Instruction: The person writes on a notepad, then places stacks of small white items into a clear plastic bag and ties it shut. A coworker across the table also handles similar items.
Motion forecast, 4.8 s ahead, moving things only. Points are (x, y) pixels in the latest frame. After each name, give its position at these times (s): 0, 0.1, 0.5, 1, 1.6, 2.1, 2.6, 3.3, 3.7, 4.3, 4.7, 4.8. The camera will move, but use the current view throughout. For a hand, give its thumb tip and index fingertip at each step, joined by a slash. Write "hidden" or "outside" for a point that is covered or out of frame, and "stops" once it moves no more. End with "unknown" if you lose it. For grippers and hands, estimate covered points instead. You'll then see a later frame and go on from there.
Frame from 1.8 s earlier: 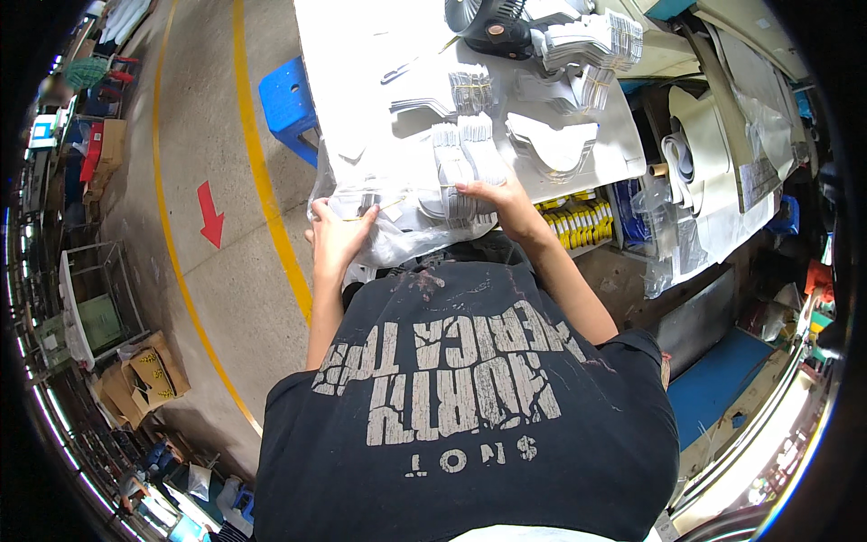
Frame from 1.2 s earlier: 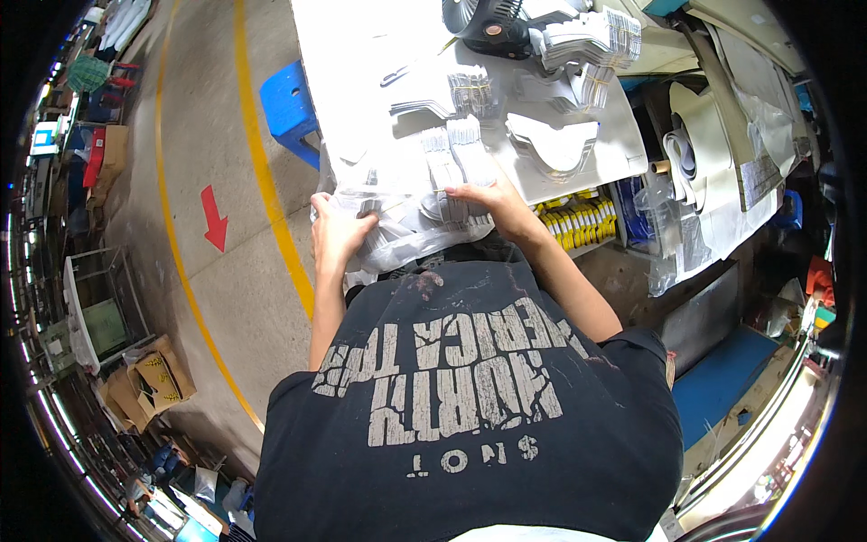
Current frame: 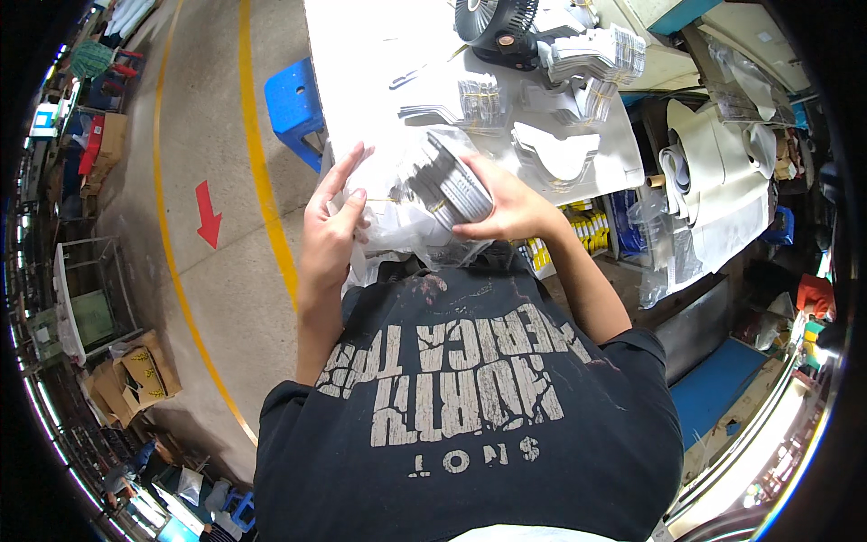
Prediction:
clear plastic bag: (400, 203) (401, 204) (417, 194) (437, 174) (435, 195) (450, 195) (439, 171) (439, 182) (430, 177) (429, 185) (432, 179) (434, 178)
banded stack of white cutouts: (450, 183) (445, 203) (429, 209) (415, 202) (434, 211) (442, 202) hidden hidden hidden (440, 213) stops
left hand: (361, 192)/(362, 150) (367, 187)/(366, 145) (374, 197)/(379, 171) (410, 215)/(397, 152) (392, 220)/(369, 132) (350, 175)/(355, 110) (482, 213)/(481, 199) (441, 203)/(433, 188) (445, 193)/(439, 182) (442, 195)/(435, 188) (449, 191)/(441, 176) (449, 190)/(442, 177)
right hand: (458, 232)/(451, 158) (456, 250)/(446, 174) (449, 222)/(440, 221) (426, 224)/(466, 154) (462, 177)/(458, 188) (482, 192)/(482, 189) (493, 202)/(496, 180) (489, 205)/(488, 178) (480, 203)/(463, 183) (476, 216)/(461, 192) (481, 226)/(465, 199) (477, 224)/(463, 209)

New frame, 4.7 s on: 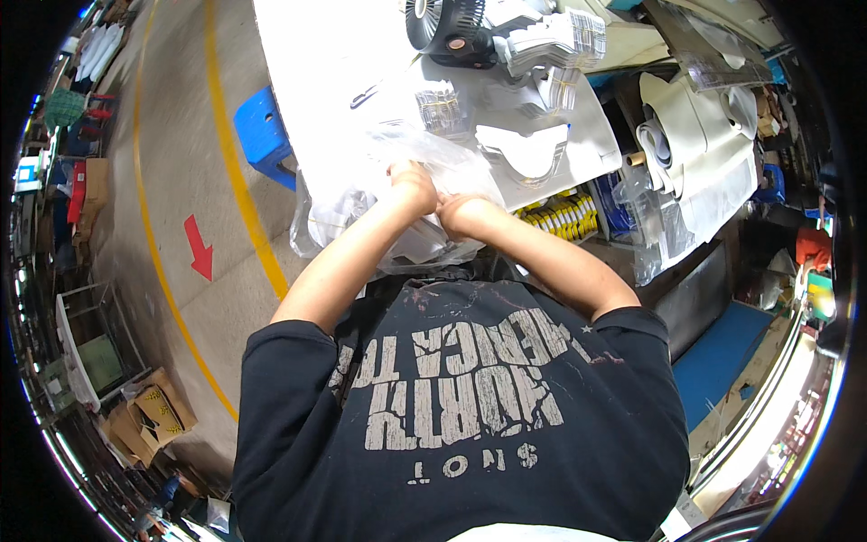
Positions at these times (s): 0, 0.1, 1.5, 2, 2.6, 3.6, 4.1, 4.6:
clear plastic bag: (404, 192) (405, 192) (403, 212) (398, 212) (396, 204) (412, 213) (445, 217) (412, 223)
stack of white U-shaped cutouts: (523, 148) (523, 148) (440, 182) (431, 166) (431, 169) (447, 216) (447, 216) hidden
stack of white U-shaped cutouts: hidden hidden (523, 163) (523, 163) (523, 163) (523, 163) (535, 159) (482, 144)
white card tag: hidden hidden (357, 319) hidden hidden hidden hidden (362, 193)
left hand: (423, 203)/(413, 188) (422, 201)/(413, 189) (366, 229)/(363, 227) (369, 237)/(366, 235) (376, 234)/(375, 232) (300, 246)/(301, 244) (438, 181)/(433, 162) (427, 125)/(426, 128)
right hand: (459, 233)/(440, 207) (452, 233)/(438, 219) (429, 178)/(419, 177) (420, 175)/(446, 138) (420, 185)/(462, 149) (510, 200)/(514, 203) (537, 185)/(526, 141) (446, 209)/(479, 140)

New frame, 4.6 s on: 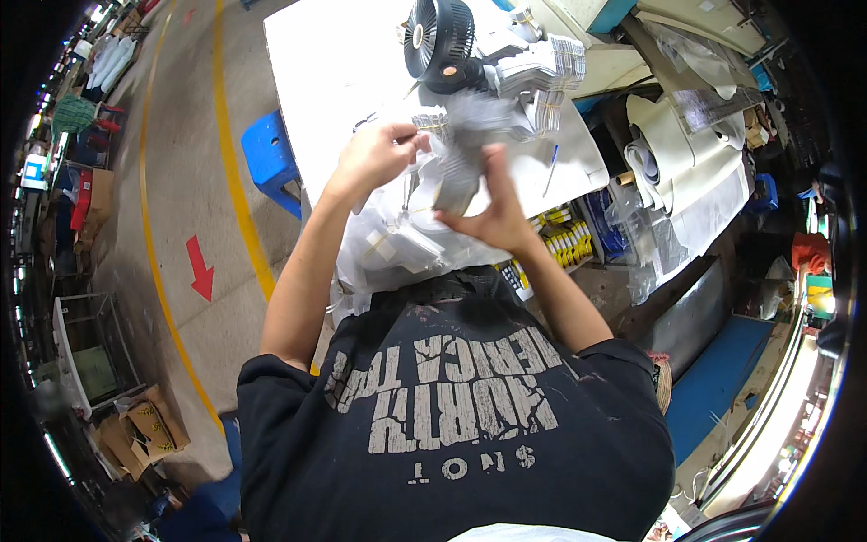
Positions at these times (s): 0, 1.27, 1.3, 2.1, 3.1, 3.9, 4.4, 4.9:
clear plastic bag: (406, 230) (415, 231) (414, 231) (406, 235) (407, 355) (414, 307) stops
large translucent plastic bag: hidden hidden hidden hidden (341, 308) (341, 308) (335, 307) (297, 323)
stack of white U-shaped cutouts: (467, 152) (441, 207) (441, 207) (441, 207) hidden hidden hidden hidden
white card tag: (360, 202) (337, 133) (371, 153) hidden (352, 478) (390, 360) (399, 335) (358, 345)
left hand: (420, 140)/(420, 144) (330, 166)/(339, 167) (347, 181)/(357, 182) (400, 342)/(396, 320) (315, 429)/(346, 453) (400, 341)/(403, 349) (372, 322)/(376, 326) (323, 328)/(335, 324)
right hand: (437, 214)/(466, 150) (502, 191)/(509, 192) (504, 186)/(510, 193) (486, 153)/(487, 171) (476, 253)/(486, 267) (432, 289)/(433, 284) (443, 308)/(441, 296) (454, 316)/(449, 306)

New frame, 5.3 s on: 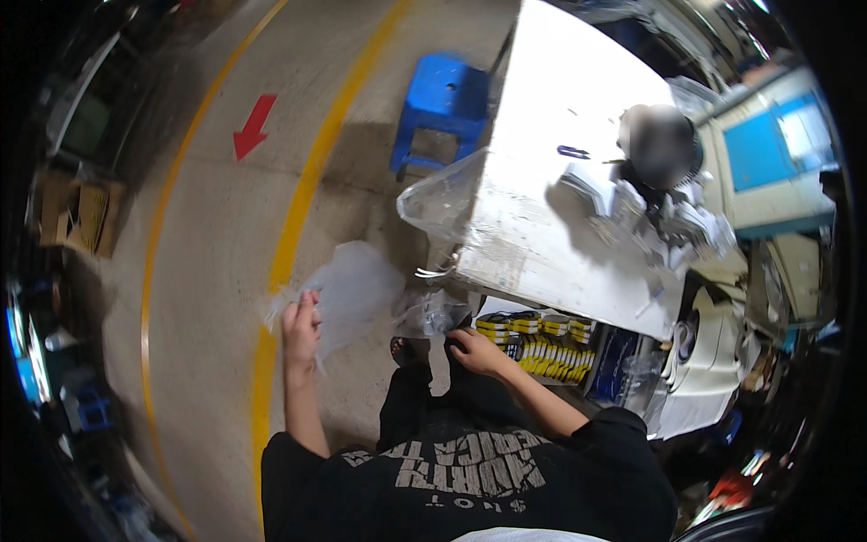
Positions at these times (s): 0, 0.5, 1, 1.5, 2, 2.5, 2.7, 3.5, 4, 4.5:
large translucent plastic bag: (345, 291) (439, 393) (713, 262) (752, 203) (727, 277) (704, 279) (665, 275) (605, 281) (628, 283) (628, 289)
banded stack of white cutouts: (606, 196) (606, 196) (606, 196) (606, 196) (606, 196) (606, 196) (606, 196) (606, 196) (580, 196) (636, 182)
white card tag: (320, 363) hidden hidden (797, 331) (732, 350) (633, 364) (712, 357) (694, 377) hidden hidden
white tag with handwriting: hidden hidden hidden hidden (661, 229) (661, 229) (661, 229) (656, 236) (609, 330) (616, 344)
right hand: (451, 350)/(448, 335) (448, 383)/(465, 273) (586, 322)/(625, 262) (727, 312)/(736, 298) (733, 337)/(730, 321) (755, 341)/(755, 302) (793, 299)/(782, 267) (691, 285)/(711, 270) (575, 182)/(573, 179) (632, 174)/(636, 171)

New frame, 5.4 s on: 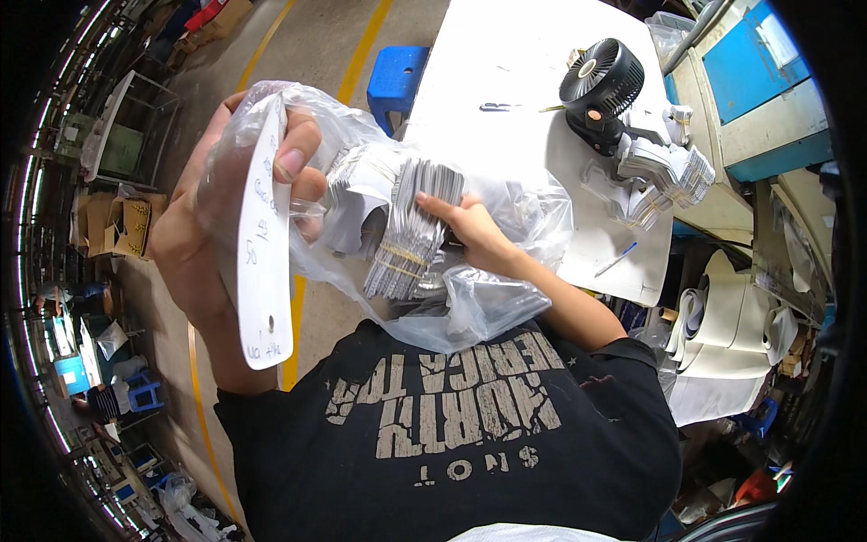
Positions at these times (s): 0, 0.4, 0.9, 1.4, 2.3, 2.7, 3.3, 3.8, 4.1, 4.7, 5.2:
large translucent plastic bag: (406, 230) (419, 225) (466, 232) (474, 214) (467, 215) (410, 220) (436, 213) (485, 232) stops
banded stack of white cutouts: (413, 228) (391, 212) (391, 205) stops
banded stack of white cutouts: (668, 168) (668, 168) (668, 168) (665, 166) (730, 220) (463, 231) (457, 220) stops
banded stack of white cutouts: (629, 198) (629, 198) (629, 198) (629, 198) (629, 198) (629, 198) (629, 198) (650, 201) (633, 198) (602, 186) (631, 196)
white card tag: hidden hidden (242, 294) (264, 275) (282, 264) (268, 274) (251, 286) (226, 272) (233, 286) (238, 278) (248, 281)
white tag with handwriting: (264, 237) (264, 221) (187, 229) (205, 230) (230, 210) (241, 231) (196, 231) (170, 199) (178, 224) (190, 206) (209, 196)
left hand: (195, 162)/(283, 103) (222, 163)/(285, 102) (195, 192)/(213, 149) (172, 182)/(226, 136) (200, 160)/(260, 94) (206, 169)/(264, 113) (186, 192)/(224, 155) (186, 175)/(214, 137) (184, 189)/(206, 151) (204, 181)/(224, 147) (223, 166)/(202, 120)
right hand: (420, 196)/(414, 204) (387, 192)/(400, 188) (644, 204)/(611, 169) (686, 164)/(681, 177) (778, 211)/(751, 149) (500, 179)/(449, 187) (495, 320)/(503, 305) (677, 194)/(672, 202) (662, 208)/(643, 221) (610, 187)/(626, 182) (651, 232)/(649, 210)

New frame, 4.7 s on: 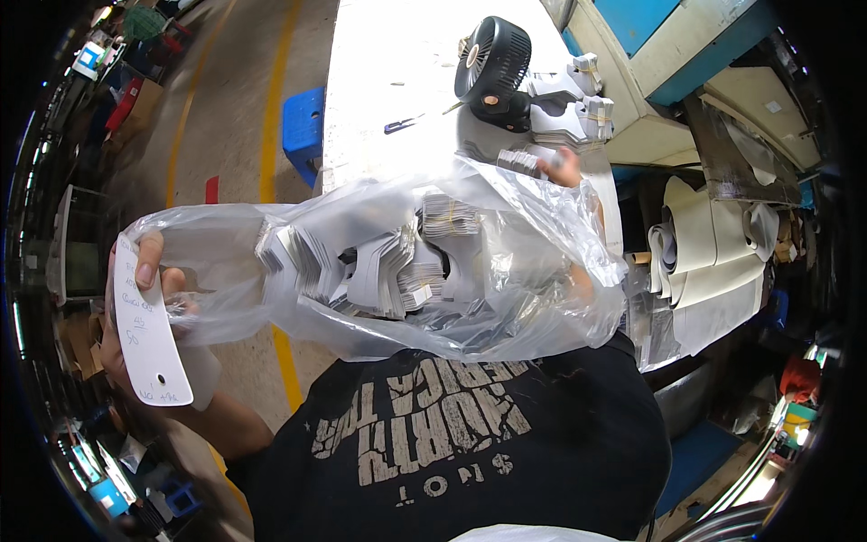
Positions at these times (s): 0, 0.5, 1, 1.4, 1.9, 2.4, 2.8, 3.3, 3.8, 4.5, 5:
large translucent plastic bag: (400, 264) (391, 267) (366, 315) (312, 339) (314, 344) (371, 282) (382, 265) (364, 239) (355, 251) (359, 273) (355, 281)
banded stack of white cutouts: (528, 163) (555, 164) (616, 160) (476, 241) (468, 250) (457, 252) stops
banded stack of white cutouts: (573, 119) (573, 119) (573, 119) (573, 119) (573, 119) (573, 119) (573, 119) (573, 117) (597, 142) (593, 177) (299, 266)
white card tag: (201, 377) (207, 378) (205, 398) (196, 402) (199, 393) (161, 357) (158, 369) (165, 368) (170, 384) (201, 402) hidden
white tag with handwriting: (145, 325) (154, 317) (180, 308) (182, 321) (205, 313) (103, 281) (97, 311) (98, 323) (109, 347) (146, 363) (192, 377)
left hand: (145, 304)/(150, 270) (153, 289)/(124, 254) (124, 273)/(156, 223) (115, 271)/(149, 229) (158, 262)/(182, 237) (100, 262)/(118, 232) (88, 271)/(101, 270) (82, 280)/(99, 279) (86, 333)/(104, 297) (124, 316)/(140, 278) (136, 331)/(155, 272)
right hand: (534, 161)/(551, 150) (586, 192)/(579, 170) (753, 225)/(716, 154) (504, 229)/(521, 199) (468, 272)/(496, 264) (623, 328)/(593, 244) (577, 128)/(586, 147) (562, 122)/(615, 152) (615, 147)/(605, 148) (704, 207)/(608, 111) (287, 256)/(303, 243)

